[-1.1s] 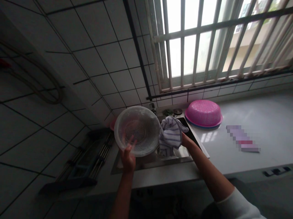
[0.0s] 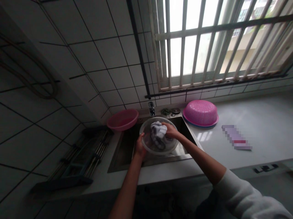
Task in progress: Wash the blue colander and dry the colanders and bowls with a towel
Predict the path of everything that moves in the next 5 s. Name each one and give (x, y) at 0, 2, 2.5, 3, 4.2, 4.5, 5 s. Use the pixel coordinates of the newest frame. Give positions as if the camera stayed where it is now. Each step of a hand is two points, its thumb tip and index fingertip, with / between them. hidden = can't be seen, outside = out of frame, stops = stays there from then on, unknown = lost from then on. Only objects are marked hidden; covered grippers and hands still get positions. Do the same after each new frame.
striped towel: (158, 134) hidden (157, 125) (162, 138) (164, 133) stops
clear plastic bowl: (158, 136) hidden (166, 135) (160, 135) (158, 131) (159, 130) (154, 130)

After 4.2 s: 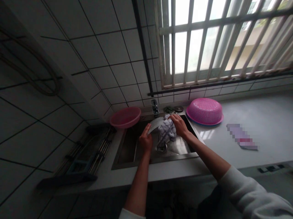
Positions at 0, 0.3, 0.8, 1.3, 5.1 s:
striped towel: (167, 131) (169, 131) (167, 131) (165, 134) (158, 140)
clear plastic bowl: (161, 129) (162, 128) (157, 128) (159, 133) (152, 140)
left hand: (150, 131)/(151, 124) (153, 130)/(153, 126) (145, 128)/(145, 122) (156, 128)/(156, 118) (140, 134)/(143, 145)
right hand: (173, 124)/(167, 120) (176, 123)/(170, 121) (171, 122)/(168, 119) (170, 125)/(165, 123) (158, 127)/(156, 124)

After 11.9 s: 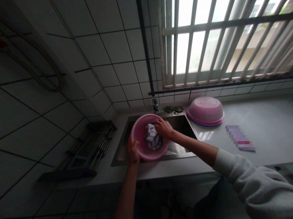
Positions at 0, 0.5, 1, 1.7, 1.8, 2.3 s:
striped towel: (153, 136) (161, 136) (172, 135) (157, 131) (159, 130) (166, 132)
pink plastic bowl: hidden hidden (147, 136) (144, 123) (146, 123) (146, 127)

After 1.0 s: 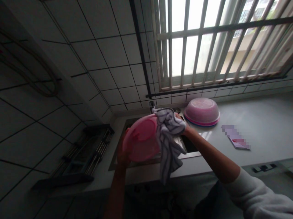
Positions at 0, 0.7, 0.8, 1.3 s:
striped towel: (169, 137) (154, 134) (156, 133) (164, 134)
pink plastic bowl: (144, 139) (141, 126) (143, 126) (144, 129)
left hand: (132, 145)/(129, 129) (145, 122)/(142, 115) (141, 123)/(138, 116) (133, 130)/(126, 127)
right hand: (166, 121)/(166, 119) (158, 119)/(155, 119) (162, 118)/(160, 119) (165, 121)/(166, 123)

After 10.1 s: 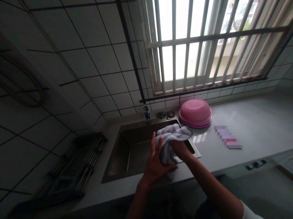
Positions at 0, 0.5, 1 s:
striped towel: (171, 141) (83, 153) (61, 170)
left hand: (175, 166)/(163, 140) (87, 146)/(74, 145) unknown
right hand: (172, 134)/(167, 133) (179, 111)/(179, 105) (186, 108)/(184, 106)

